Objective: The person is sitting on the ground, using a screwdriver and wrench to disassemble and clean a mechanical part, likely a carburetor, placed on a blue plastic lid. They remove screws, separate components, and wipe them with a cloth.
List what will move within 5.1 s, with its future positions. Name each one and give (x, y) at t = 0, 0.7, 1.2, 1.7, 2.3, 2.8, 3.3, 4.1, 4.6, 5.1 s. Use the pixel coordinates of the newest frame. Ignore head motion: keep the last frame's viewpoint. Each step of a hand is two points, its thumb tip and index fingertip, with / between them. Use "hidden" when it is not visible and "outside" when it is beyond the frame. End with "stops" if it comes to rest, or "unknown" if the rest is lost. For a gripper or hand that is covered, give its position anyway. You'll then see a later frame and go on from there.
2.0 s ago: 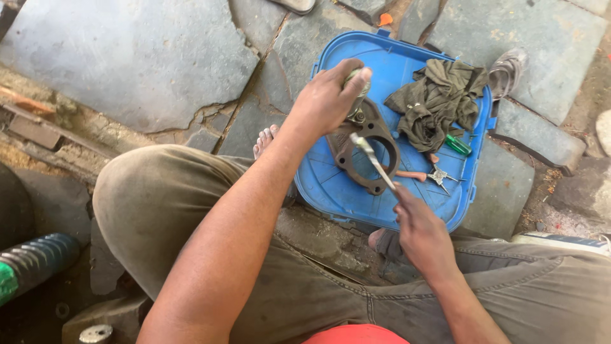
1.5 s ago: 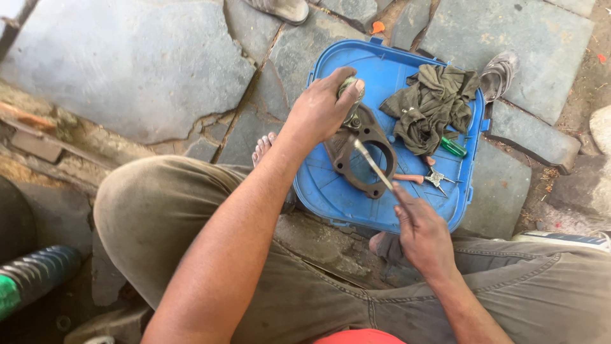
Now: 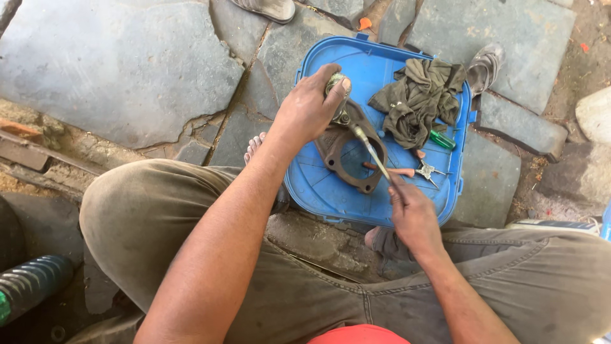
silver open-ended wrench: (378, 162) (408, 163) (432, 177) (411, 194) (383, 177) (371, 181) (370, 199) stops
green-handled screwdriver: (431, 135) (431, 135) (431, 135) (431, 135) (431, 135) (431, 135) (431, 135) (476, 152) (409, 171) (408, 166)
left hand: (345, 85)/(335, 68) (343, 88)/(333, 70) (339, 89)/(329, 77) (337, 89)/(327, 78) (331, 89)/(324, 82) (325, 97)/(300, 77) (331, 91)/(314, 106) (338, 89)/(321, 93) (337, 98)/(320, 101) (342, 97)/(324, 105)
right hand: (392, 190)/(390, 171) (415, 191)/(413, 175) (426, 196)/(421, 182) (404, 213)/(397, 202) (367, 214)/(383, 193) (345, 247)/(346, 222) (426, 201)/(426, 180) (479, 178)/(475, 161) (401, 198)/(395, 182) (400, 196)/(397, 181)

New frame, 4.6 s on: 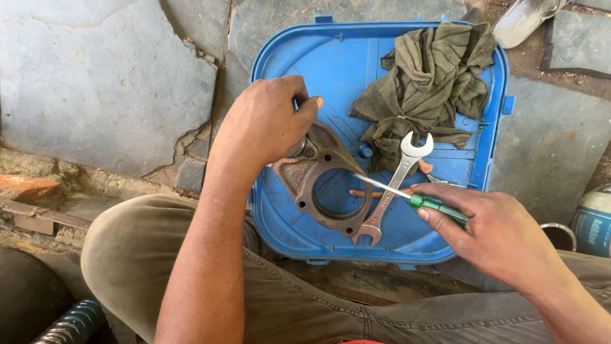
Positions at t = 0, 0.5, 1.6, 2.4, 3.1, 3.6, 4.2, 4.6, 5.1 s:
green-handled screwdriver: (415, 200) (417, 190) (401, 193) (424, 183) (443, 166) (385, 121) (352, 111) (366, 102) (341, 134)
left hand: (318, 102)/(301, 104) (322, 100)/(306, 109) (322, 95)/(306, 114) (325, 98)/(306, 110) (327, 99)/(309, 110) (327, 108)/(312, 116) (319, 100)/(315, 108) (320, 97)/(325, 105) (320, 100)/(325, 108)
right hand: (419, 212)/(413, 186) (419, 206)/(418, 181) (405, 206)/(399, 181) (431, 201)/(424, 174) (463, 189)/(468, 157) (415, 59)/(397, 108) (382, 60)/(372, 105) (403, 53)/(387, 104) (355, 79)/(351, 114)

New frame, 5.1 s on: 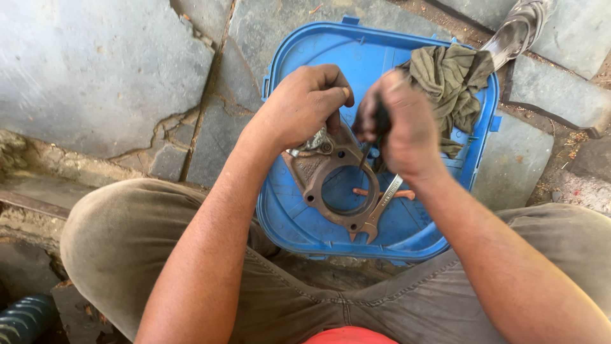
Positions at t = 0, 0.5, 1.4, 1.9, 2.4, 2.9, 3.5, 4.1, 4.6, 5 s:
green-handled screwdriver: (376, 129) (398, 107) (379, 127) (398, 110) (378, 128) (393, 121) (381, 131) (401, 117) (383, 118) (381, 115)
right hand: (393, 77)/(375, 111) (431, 58)/(406, 77) (380, 78)/(369, 104) (422, 62)/(404, 88) (381, 87)/(371, 105) (410, 75)/(396, 88) (376, 105)/(373, 113) (442, 75)/(416, 89) (392, 99)/(380, 103) (394, 91)/(383, 88)

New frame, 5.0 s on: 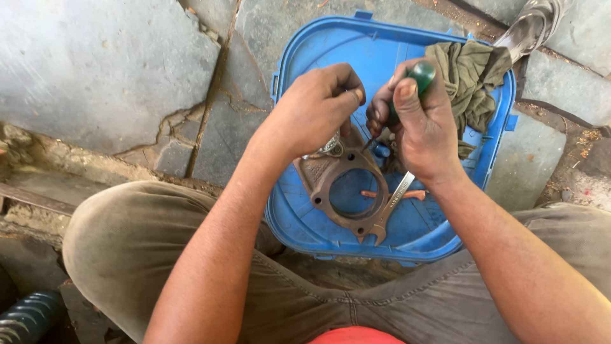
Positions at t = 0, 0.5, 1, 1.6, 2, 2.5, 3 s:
green-handled screwdriver: (393, 113) (404, 116) (399, 111) (414, 99) (411, 101) (393, 108) (412, 101)
right hand: (409, 88)/(396, 83) (402, 93)/(391, 102) (412, 95)/(397, 98) (440, 51)/(430, 58) (428, 64)/(421, 71) (385, 83)/(388, 87) (401, 99)/(407, 88)

